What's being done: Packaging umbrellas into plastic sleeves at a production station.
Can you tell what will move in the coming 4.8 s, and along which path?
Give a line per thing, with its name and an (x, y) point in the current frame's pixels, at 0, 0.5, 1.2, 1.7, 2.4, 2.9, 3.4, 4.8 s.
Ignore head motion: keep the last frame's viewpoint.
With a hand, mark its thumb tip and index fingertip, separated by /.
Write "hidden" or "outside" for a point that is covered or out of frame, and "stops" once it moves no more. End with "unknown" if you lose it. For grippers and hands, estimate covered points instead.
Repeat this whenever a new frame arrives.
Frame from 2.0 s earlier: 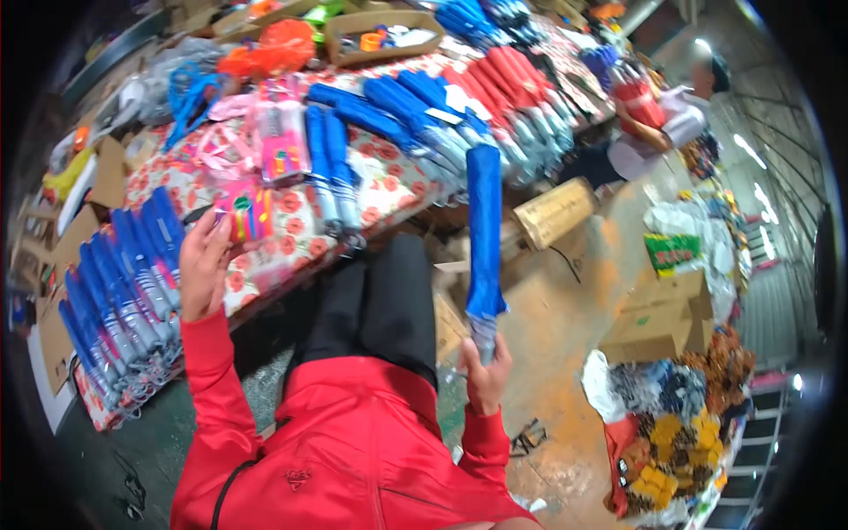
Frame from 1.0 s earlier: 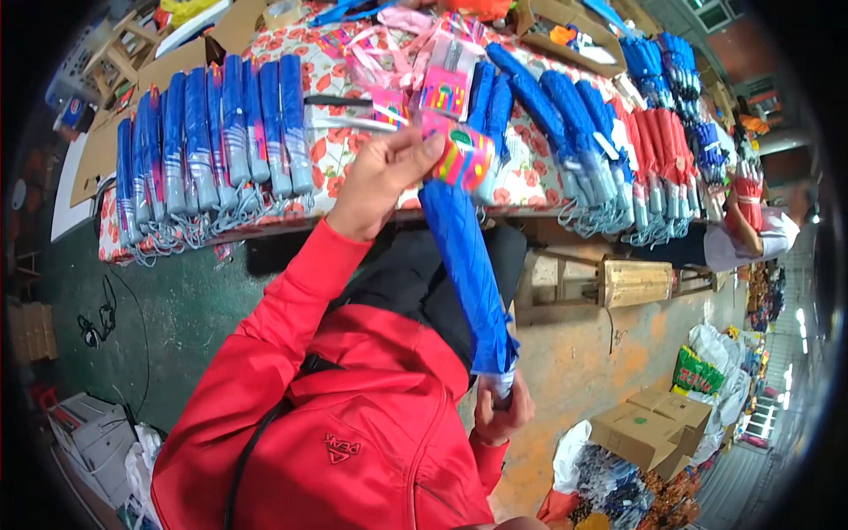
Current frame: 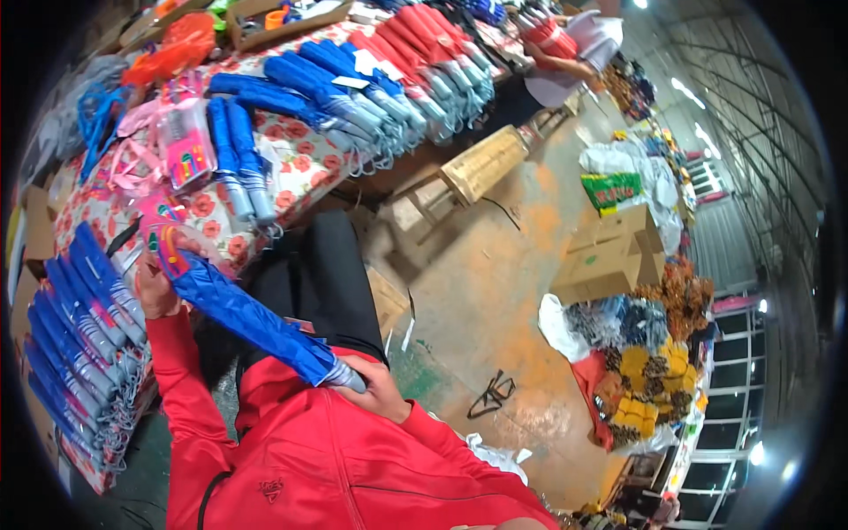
blue folded umbrella with grey handle: (258, 322) (264, 287) (267, 254) (284, 239) (360, 224) (362, 225) (256, 260) (264, 296)
clear plastic sleeve with pink print: (163, 232) (200, 175) (213, 132) (228, 153) (353, 121) (354, 122) (199, 185) (200, 202)
left hand: (174, 274)/(179, 233) (189, 240)/(213, 191) (215, 205)/(237, 176) (252, 214)/(256, 195) (162, 239)/(188, 287) (164, 241)/(190, 284) (194, 211)/(230, 183) (210, 232)/(236, 223)
right hand: (339, 387)/(338, 362) (341, 374)/(327, 376) (326, 343)/(316, 341) (320, 321)/(329, 299) (367, 310)/(340, 304) (366, 311)/(339, 306) (327, 350)/(319, 341) (312, 288)/(304, 320)

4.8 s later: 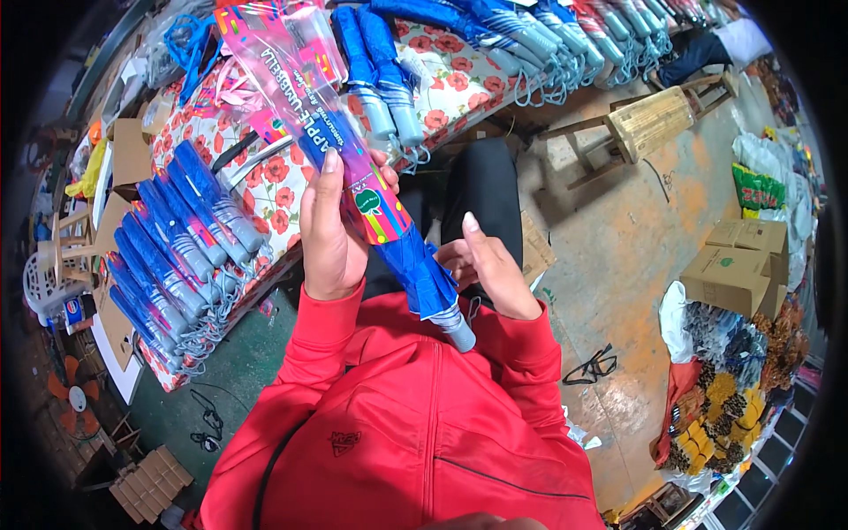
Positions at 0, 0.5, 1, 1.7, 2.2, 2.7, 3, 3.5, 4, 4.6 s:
blue folded umbrella with grey handle: (394, 238) (402, 237) (386, 236) (402, 226) (423, 228) (372, 198) (375, 178) (360, 173) (331, 179) (306, 167)
clear plastic sleeve with pink print: (314, 119) (330, 121) (317, 125) (360, 143) (386, 145) (301, 150) (340, 130) (332, 143) (301, 147) (287, 128)
left hand: (328, 157)/(364, 145) (346, 158)/(381, 145) (326, 157)/(365, 145) (368, 185)/(397, 167) (414, 204)/(434, 187) (351, 180)/(361, 159) (385, 185)/(404, 164) (401, 198)/(410, 177) (369, 187)/(372, 156) (342, 199)/(325, 175)
right hand: (454, 228)/(437, 262) (460, 219)/(438, 208) (433, 258)/(424, 223) (430, 289)/(438, 250) (442, 274)/(452, 246) (453, 284)/(455, 261) (441, 284)/(424, 282) (427, 265)/(435, 247) (435, 317)/(429, 293) (417, 287)/(411, 276)

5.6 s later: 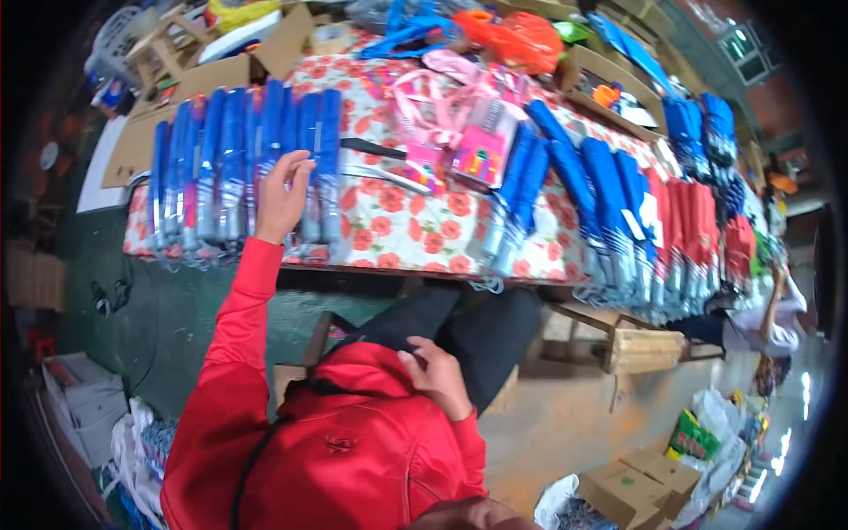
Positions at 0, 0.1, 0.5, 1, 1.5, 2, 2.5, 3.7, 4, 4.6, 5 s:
blue folded umbrella with grey handle: (522, 205) (522, 205) (522, 205) (522, 205) (522, 205) (522, 205) (522, 205) (522, 205) (522, 205) (531, 208) (518, 267)
clear plastic sleeve with pink print: (419, 143) (419, 143) (419, 143) (425, 145) (424, 134) (415, 148) (408, 139) (426, 165) (245, 99) (436, 296) (420, 310)
clear plastic sleeve with pink print: hidden hidden hidden hidden hidden hidden (408, 219) (428, 224) (400, 213) (418, 204) (418, 204)
left hand: (317, 170)/(315, 151) (364, 171)/(364, 155) (464, 162)/(456, 154) (427, 163)/(411, 156) (416, 162)/(411, 157) (397, 160)/(396, 158) (388, 142)/(388, 133) (414, 157)/(410, 138) (164, 80)/(170, 83) (420, 294)/(432, 284) (417, 307)/(428, 300)
right hand: (405, 358)/(414, 344) (406, 361)/(416, 346) (417, 371)/(428, 358) (416, 371)/(427, 358) (419, 373)/(430, 359) (414, 370)/(427, 356) (436, 372)/(448, 361) (391, 270)/(398, 243) (379, 210)/(386, 188) (501, 270)/(527, 262) (490, 324)/(486, 316)

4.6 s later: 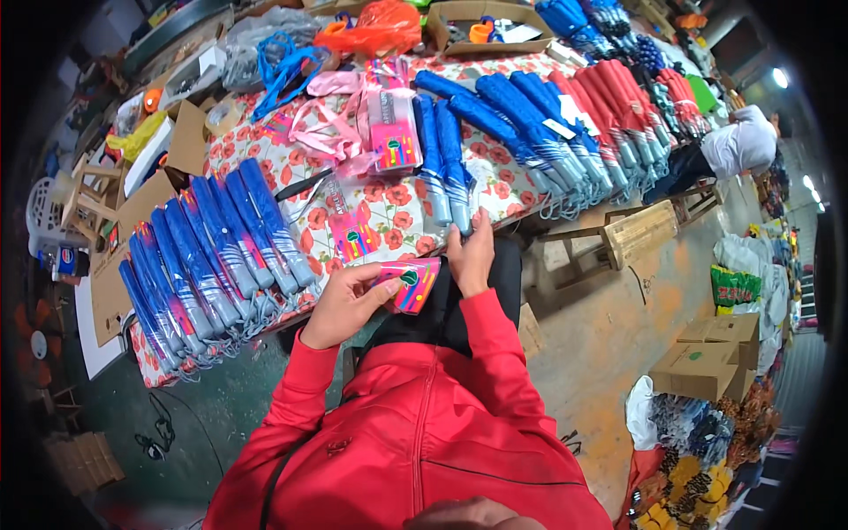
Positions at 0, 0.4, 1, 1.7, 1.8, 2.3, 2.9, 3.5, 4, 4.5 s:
blue folded umbrella with grey handle: (453, 166) (470, 222) (502, 293) (468, 296) (468, 299) (466, 305) (470, 303) (452, 294) (462, 298) (449, 288)
clear plastic sleeve with pink print: (405, 282) (399, 303) (430, 169) (410, 202) (403, 189) (415, 194) (411, 208) (396, 193) (384, 188) (375, 177)
left hand: (390, 287)/(397, 274) (392, 299)/(399, 288) (410, 171)/(417, 155) (390, 188)/(399, 180) (384, 186)/(393, 180) (388, 193)/(401, 188) (399, 205)/(405, 198) (405, 213)/(397, 185) (384, 213)/(387, 195) (383, 209)/(390, 176)
right hand: (457, 231)/(475, 211) (471, 281)/(465, 276) (502, 388)/(516, 368) (501, 382)/(516, 360) (499, 387)/(514, 364) (507, 391)/(520, 368) (503, 386)/(518, 366) (481, 387)/(488, 368) (480, 384)/(478, 370) (482, 376)/(468, 371)

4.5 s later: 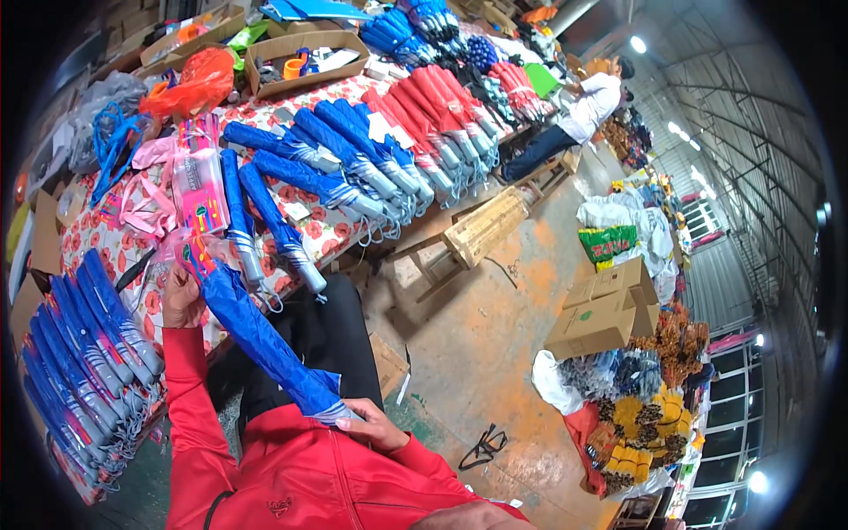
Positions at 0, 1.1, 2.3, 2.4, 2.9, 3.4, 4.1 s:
blue folded umbrella with grey handle: (272, 347) (256, 332) (253, 338) (252, 342) (257, 336) (279, 356) (278, 356)
clear plastic sleeve with pink print: (183, 252) (173, 257) (156, 233) (156, 244) (201, 234) (229, 269) (229, 274)
left hand: (195, 284)/(198, 246) (200, 295)/(211, 253) (212, 287)/(212, 275) (207, 290)/(205, 278) (252, 331)/(253, 297) (270, 322)/(276, 299) (265, 315)/(274, 313)
right hand: (339, 422)/(326, 420) (315, 386)/(312, 382) (296, 385)/(300, 366) (298, 390)/(301, 372) (294, 376)/(284, 381) (304, 353)/(290, 352) (317, 383)/(300, 364)

